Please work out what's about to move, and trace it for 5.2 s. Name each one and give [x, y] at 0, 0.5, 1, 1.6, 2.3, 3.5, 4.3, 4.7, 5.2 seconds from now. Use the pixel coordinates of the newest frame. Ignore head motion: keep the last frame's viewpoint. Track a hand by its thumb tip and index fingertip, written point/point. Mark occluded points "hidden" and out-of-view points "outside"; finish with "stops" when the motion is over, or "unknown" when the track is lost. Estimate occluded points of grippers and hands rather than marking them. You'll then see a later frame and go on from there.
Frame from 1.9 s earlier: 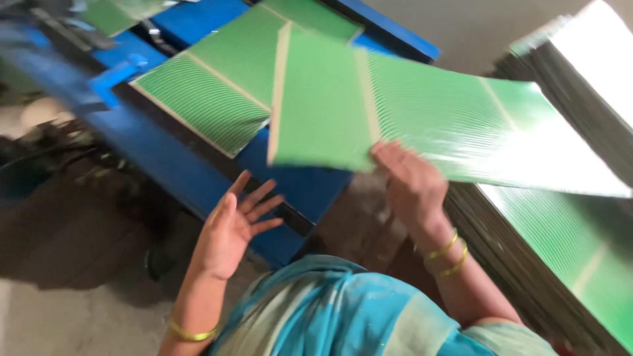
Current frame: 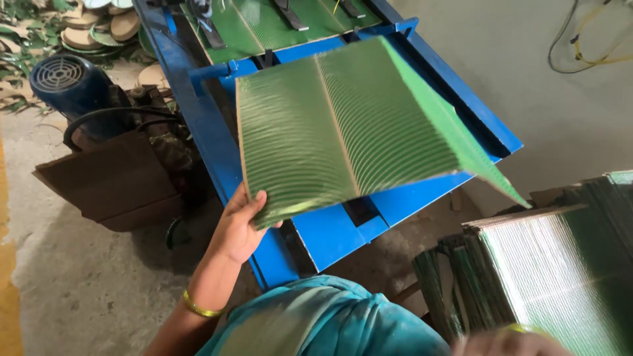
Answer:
green leaf-print paper sheet: [371, 133] [347, 55] [332, 79] [351, 113] [351, 126] [286, 30] stops
green leaf-print paper sheet: [564, 292] [564, 292] [564, 292] [564, 292] [564, 292] outside [461, 215] [382, 171] [364, 169]
left hand: [262, 193]/[269, 179] [266, 136]/[272, 122] [265, 145]/[263, 131] [308, 162]/[271, 126] [313, 194]/[314, 171] [327, 224]/[328, 202] [304, 218]/[313, 200] [225, 239]/[231, 206] [235, 239]/[240, 211]
right hand: [503, 285]/[530, 244] outside outside [521, 267]/[576, 251] [497, 272]/[506, 266] [487, 232]/[486, 236] [357, 278]/[365, 226] [416, 231]/[413, 191] [425, 209]/[431, 183]

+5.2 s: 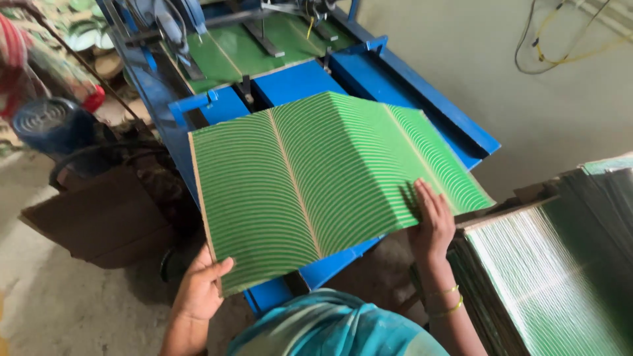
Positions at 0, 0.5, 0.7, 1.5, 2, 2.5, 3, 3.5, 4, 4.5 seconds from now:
green leaf-print paper sheet: [341, 178] [365, 177] [367, 171] [326, 123] [252, 52] stops
green leaf-print paper sheet: [559, 297] [559, 297] [559, 297] [559, 297] [559, 297] [603, 317] [497, 264] [337, 203] [387, 193] [378, 186]
left hand: [227, 260]/[231, 231] [239, 262]/[240, 231] [237, 256]/[237, 224] [259, 200]/[262, 177] [294, 231]/[297, 215] [303, 266]/[312, 250] [292, 239]/[308, 224] [247, 268]/[256, 236] [234, 238]/[243, 220] [233, 237]/[240, 224]
right hand: [412, 209]/[414, 183] [435, 197]/[432, 185] [440, 189]/[432, 175] [378, 143]/[364, 133] [404, 195]/[408, 179] [487, 250]/[482, 250] [412, 260]/[406, 251] [327, 292]/[312, 263] [458, 224]/[448, 196] [471, 208]/[463, 192]

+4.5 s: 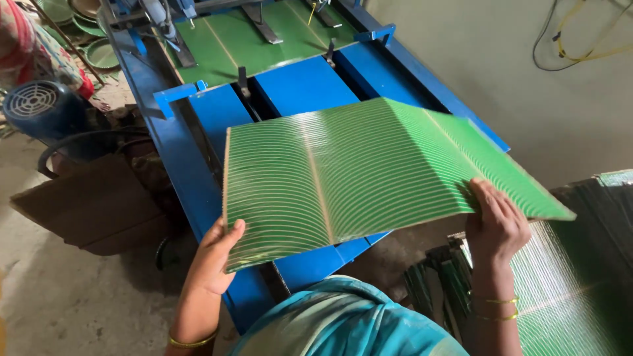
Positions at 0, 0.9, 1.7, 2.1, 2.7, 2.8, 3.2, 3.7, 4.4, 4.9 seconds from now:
green leaf-print paper sheet: [391, 173] [365, 172] [359, 116] [330, 109] [274, 33] stops
green leaf-print paper sheet: hidden hidden hidden outside outside outside outside [632, 215] [383, 170] [383, 178]
left hand: [238, 225]/[245, 212] [240, 229]/[242, 205] [232, 193]/[233, 178] [237, 173]/[211, 151] [275, 237]/[273, 222] [278, 239]/[275, 225] [276, 243]/[277, 222] [312, 199]/[317, 183] [245, 237]/[256, 212] [224, 211]/[248, 202]
right hand: [484, 200]/[476, 184] [524, 201]/[522, 195] [413, 128]/[400, 110] [379, 145]/[362, 126] [469, 181]/[468, 164] [567, 181]/[577, 169] outside [518, 207]/[521, 207] [442, 211]/[431, 185] [453, 217]/[443, 191]

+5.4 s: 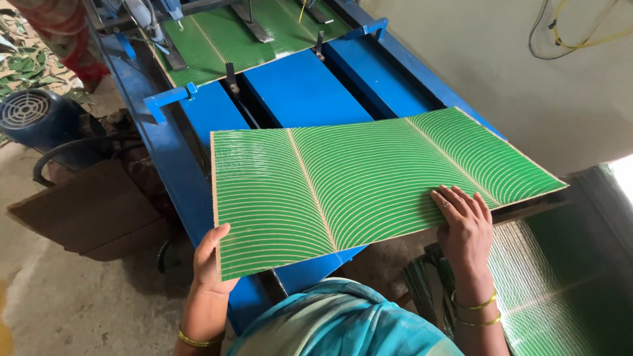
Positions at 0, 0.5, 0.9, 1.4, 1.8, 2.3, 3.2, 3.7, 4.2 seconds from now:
green leaf-print paper sheet: [371, 183] [365, 184] [388, 176] [336, 121] [290, 106] [321, 129] [246, 38] stops
green leaf-print paper sheet: outside outside outside outside outside outside [596, 162] [378, 172] [392, 190]
left hand: [224, 227]/[245, 217] [223, 231]/[245, 217] [229, 224]/[249, 212] [218, 188]/[206, 163] [221, 164]/[185, 145] [244, 188]/[213, 162] [269, 203]/[279, 185] [267, 241]/[275, 216] [231, 232]/[246, 223]
right hand: [446, 224]/[433, 190] [448, 219]/[432, 191] [457, 212]/[449, 187] [475, 200]/[484, 180] [483, 201]/[486, 187] [515, 194]/[524, 178] [561, 195]/[545, 188] [393, 241]/[379, 211] [503, 196]/[481, 191]

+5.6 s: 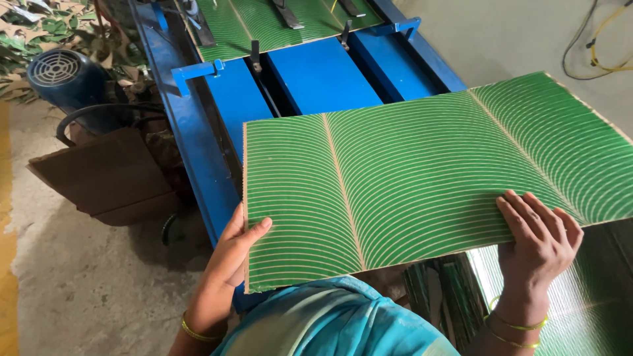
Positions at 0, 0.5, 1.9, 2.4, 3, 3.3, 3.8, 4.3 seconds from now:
green leaf-print paper sheet: [420, 178] [416, 176] [337, 136] [282, 21] stops
left hand: [267, 220]/[266, 192] [268, 217]/[266, 188] [274, 187]/[266, 158] [277, 216]/[284, 193] [288, 218]/[291, 203] [289, 218]/[293, 205] stops
right hand: [519, 214]/[500, 202] [510, 208]/[501, 197] [394, 160]/[388, 136] [480, 173]/[478, 153] outside outside [614, 195]/outside [630, 200]/[621, 195]

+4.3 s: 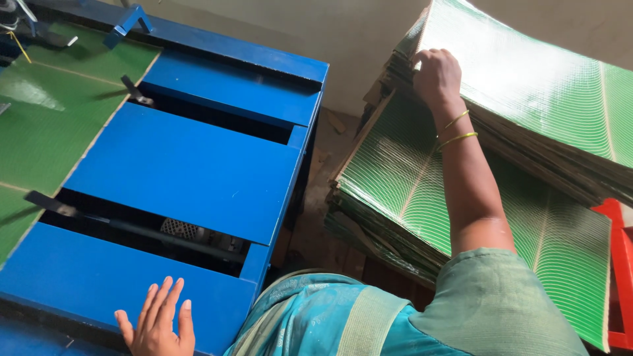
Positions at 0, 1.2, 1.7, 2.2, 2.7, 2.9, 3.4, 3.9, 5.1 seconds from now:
green leaf-print paper sheet: [539, 79] [333, 209] [200, 232] [101, 208] [136, 170] [148, 168] [155, 156] stops
green leaf-print paper sheet: hidden hidden hidden hidden [428, 67] [428, 67] [428, 67] [430, 72] [126, 274]
left hand: [184, 306]/[180, 289] [205, 243]/[228, 214] outside/[130, 321] [70, 348]/[63, 321] [156, 262]/[121, 250] [179, 285]/[150, 266] [191, 292]/[170, 272] [191, 270]/[196, 238] [117, 348]/[123, 323]
right hand: [423, 68]/[416, 68] [255, 306]/[235, 302] [312, 219]/[270, 194] [232, 152]/[188, 135] [224, 172]/[196, 158] [244, 179]/[225, 166] [406, 72]/[438, 42] [403, 88]/[391, 83] [276, 166]/[260, 150]

